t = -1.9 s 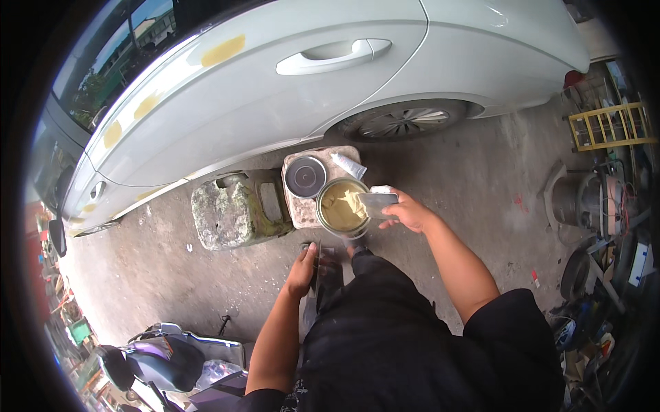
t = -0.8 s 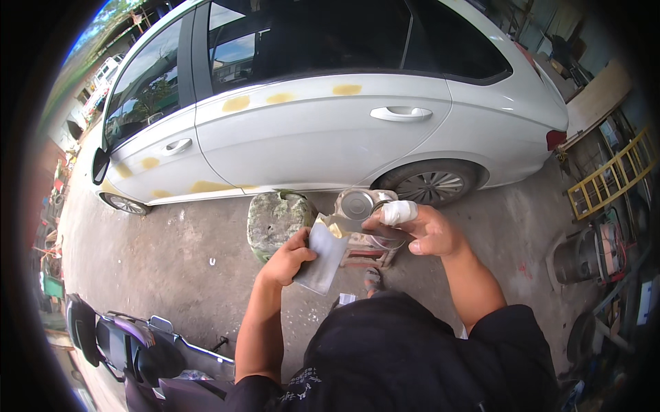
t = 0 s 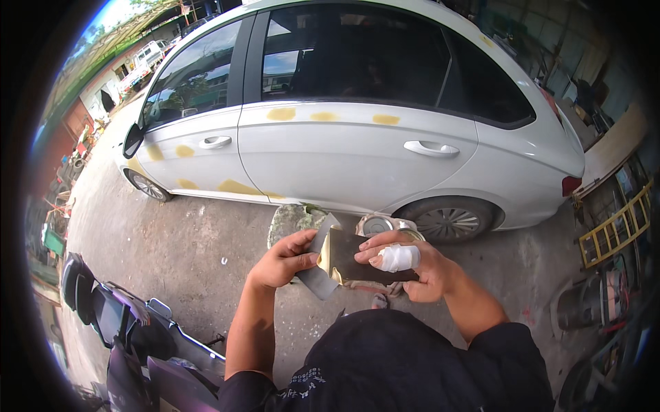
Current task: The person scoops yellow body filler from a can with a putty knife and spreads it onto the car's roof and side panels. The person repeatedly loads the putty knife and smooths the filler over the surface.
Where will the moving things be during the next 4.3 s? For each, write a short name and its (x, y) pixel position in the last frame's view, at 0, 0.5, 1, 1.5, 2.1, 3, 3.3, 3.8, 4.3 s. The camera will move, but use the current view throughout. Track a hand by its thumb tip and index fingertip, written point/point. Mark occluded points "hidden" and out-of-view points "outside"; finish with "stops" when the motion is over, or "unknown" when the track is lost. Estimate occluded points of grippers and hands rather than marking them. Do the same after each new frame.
dark metal putty scraper: (361, 257) (371, 255) (373, 236) (372, 211) (399, 206) (370, 226) (360, 213) (347, 219) (378, 194)
gray metal mixing scraper: (318, 262) (329, 261) (334, 254) (338, 244) (323, 214) (313, 206) (332, 227) (332, 256) (315, 217)
left hand: (316, 259)/(328, 237) (326, 260)/(337, 236) (325, 253)/(334, 227) (327, 247)/(333, 220) (316, 220)/(315, 194) (314, 221)/(303, 192) (336, 234)/(339, 208) (317, 242)/(322, 216) (306, 225)/(300, 198)
right hand: (403, 281)/(371, 261) (413, 276)/(382, 254) (409, 257)/(379, 233) (404, 231)/(377, 211) (420, 215)/(407, 177) (387, 231)/(390, 197) (375, 217)/(377, 181) (390, 236)/(365, 220) (391, 209)/(385, 180)

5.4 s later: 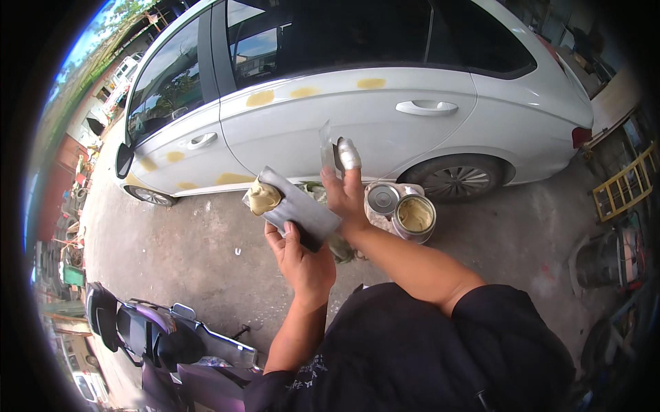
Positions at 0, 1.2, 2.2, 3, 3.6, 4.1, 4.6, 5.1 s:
dark metal putty scraper: (329, 152) (326, 193) (328, 217) (343, 197) (373, 202) (343, 220) (319, 221) (369, 190)
gray metal mixing scraper: (293, 209) (316, 230) (291, 221) (328, 232) (309, 226) (310, 231) (314, 252) (343, 237)
left hand: (287, 223)/(274, 206) (299, 245)/(299, 219) (292, 234)/(278, 219) (319, 242)/(315, 222) (301, 238)/(294, 214) (315, 242)/(310, 212) (302, 255)/(305, 226) (330, 248)/(333, 220)
right hand: (327, 172)/(342, 148) (352, 199)/(335, 145) (345, 237)/(326, 206) (347, 196)/(345, 168) (377, 201)/(370, 173) (353, 214)/(349, 170) (367, 240)/(323, 230) (388, 193)/(382, 158)

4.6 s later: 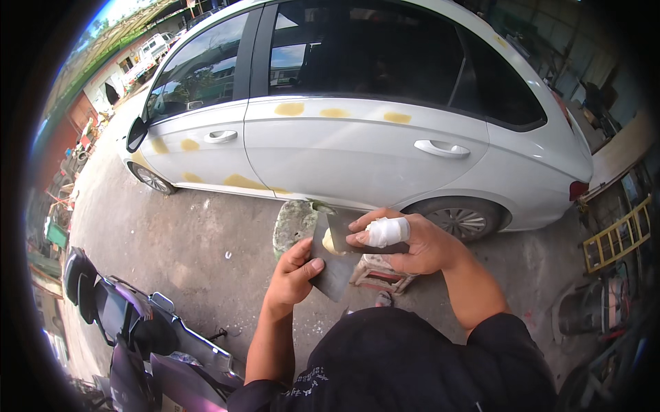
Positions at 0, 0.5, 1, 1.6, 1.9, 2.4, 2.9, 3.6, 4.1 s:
dark metal putty scraper: (353, 233) (390, 214) (367, 227) (344, 256) (341, 257) (344, 241) (341, 249) (350, 241) (347, 251)
gray metal mixing scraper: (333, 263) (360, 253) (369, 257) (358, 276) (356, 275) (349, 265) (342, 276) (354, 268) (356, 273)
round metal can lid: hidden hidden (393, 217) (383, 236) (382, 234) (413, 210) (415, 248) stops
white hardener tube: hidden hidden (418, 224) (418, 224) (418, 224) (418, 224) (418, 224) (418, 224) (413, 236)
left hand: (321, 264)/(328, 237) (347, 262)/(353, 237) (364, 261)/(363, 248) (354, 277)/(349, 273) (351, 278)/(347, 272) (344, 269)/(341, 257) (336, 280)/(334, 265) (348, 271)/(345, 258) (353, 273)/(345, 266)
right hand: (391, 256)/(358, 241) (406, 220)/(405, 188) (426, 212)/(426, 206) (389, 224)/(389, 221) (388, 221)/(386, 218) (420, 234)/(420, 232) (416, 271)/(415, 269) (411, 260)/(412, 253) (413, 233)/(417, 229)

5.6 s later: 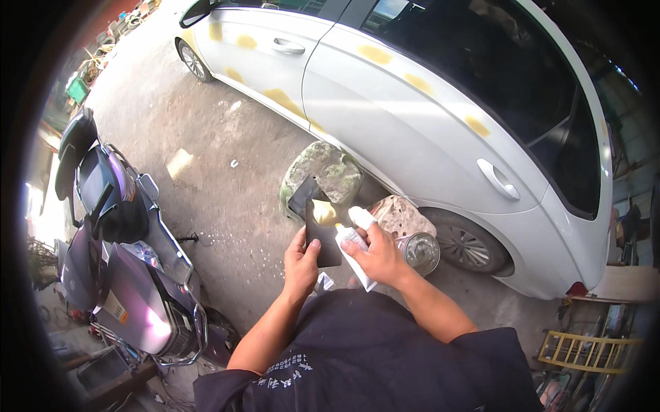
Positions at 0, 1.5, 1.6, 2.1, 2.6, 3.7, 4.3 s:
dark metal putty scraper: (305, 198) (312, 204) (312, 204) (317, 203) (319, 202) (325, 205) (341, 203)
gray metal mixing scraper: (323, 233) (324, 243) (324, 244) (328, 243) (328, 244) (339, 243) (343, 243)
white hardener tube: (356, 256) (347, 270) (347, 271) (350, 268) (348, 264) (388, 255) (418, 251)
left hand: (318, 241)/(317, 222) (317, 252)/(317, 231) (318, 252)/(318, 232) (322, 253)/(321, 232) (324, 251)/(325, 232) (331, 249)/(333, 230) (336, 250)/(336, 230)
right hand: (344, 243)/(357, 215) (337, 253)/(345, 235) (338, 254)/(347, 234) (342, 252)/(352, 225) (341, 250)/(348, 225) (386, 241)/(396, 211) (422, 249)/(433, 242)

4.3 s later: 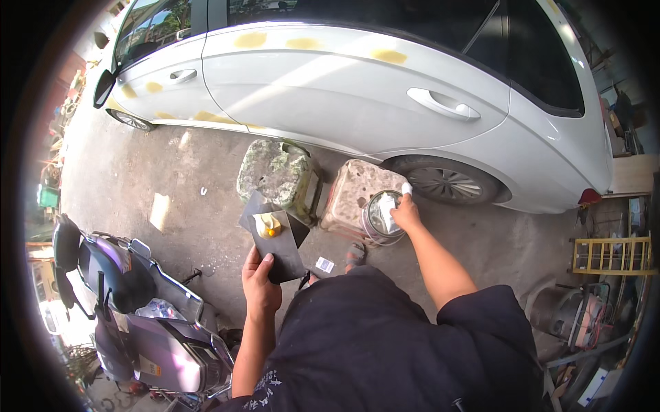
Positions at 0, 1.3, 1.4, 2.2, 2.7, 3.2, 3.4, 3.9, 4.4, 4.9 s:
dark metal putty scraper: (260, 209) (229, 301) (210, 279) (169, 276) (175, 261) (161, 269) (158, 287) (190, 256) (171, 276) (159, 245)
gray metal mixing scraper: (277, 246) (198, 287) (196, 288) (180, 286) (192, 294) (169, 270) (183, 285) (157, 284) (177, 279) (179, 280)
white hardener tube: (388, 212) (336, 248) stops
left hand: (271, 257)/(268, 236) (192, 297)/(192, 273) (191, 299)/(189, 275) (165, 295)/(181, 265) (165, 294)/(187, 270) (161, 287)/(166, 256) (161, 290)/(178, 264) (141, 301)/(155, 262) (160, 294)/(164, 256) (156, 285)/(175, 259)
right hand: (392, 208)/(403, 196) (227, 296)/(212, 262) (214, 284)/(199, 247) (179, 277)/(152, 241) (206, 266)/(174, 265) (192, 277)/(169, 264) (191, 298)/(160, 303) (212, 271)/(181, 246) (176, 271)/(150, 241) (183, 251)/(157, 246)

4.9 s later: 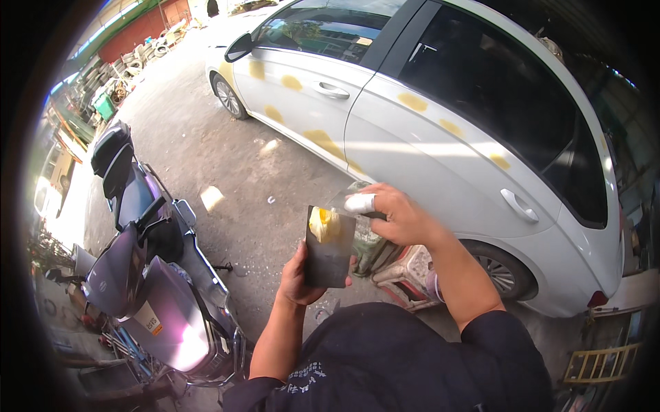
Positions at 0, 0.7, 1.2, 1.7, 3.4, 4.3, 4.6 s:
dark metal putty scraper: (351, 206) (341, 226) (370, 235) (378, 209) (351, 259) (316, 213) (309, 211)
gray metal mixing scraper: (329, 247) (316, 248) (301, 227) (318, 238) (304, 215) (303, 225) (296, 215)
left hand: (298, 240)/(332, 229) (290, 242)/(322, 228) (276, 234)/(305, 205) (296, 238)/(323, 222) (284, 239)/(306, 204) (284, 229)/(301, 207) (285, 227)/(295, 204)
right hand: (374, 222)/(349, 205) (370, 246)/(341, 235) (385, 238)/(372, 211) (390, 226)/(380, 195) (362, 248)/(350, 225) (342, 232)/(324, 212) (349, 232)/(330, 214)

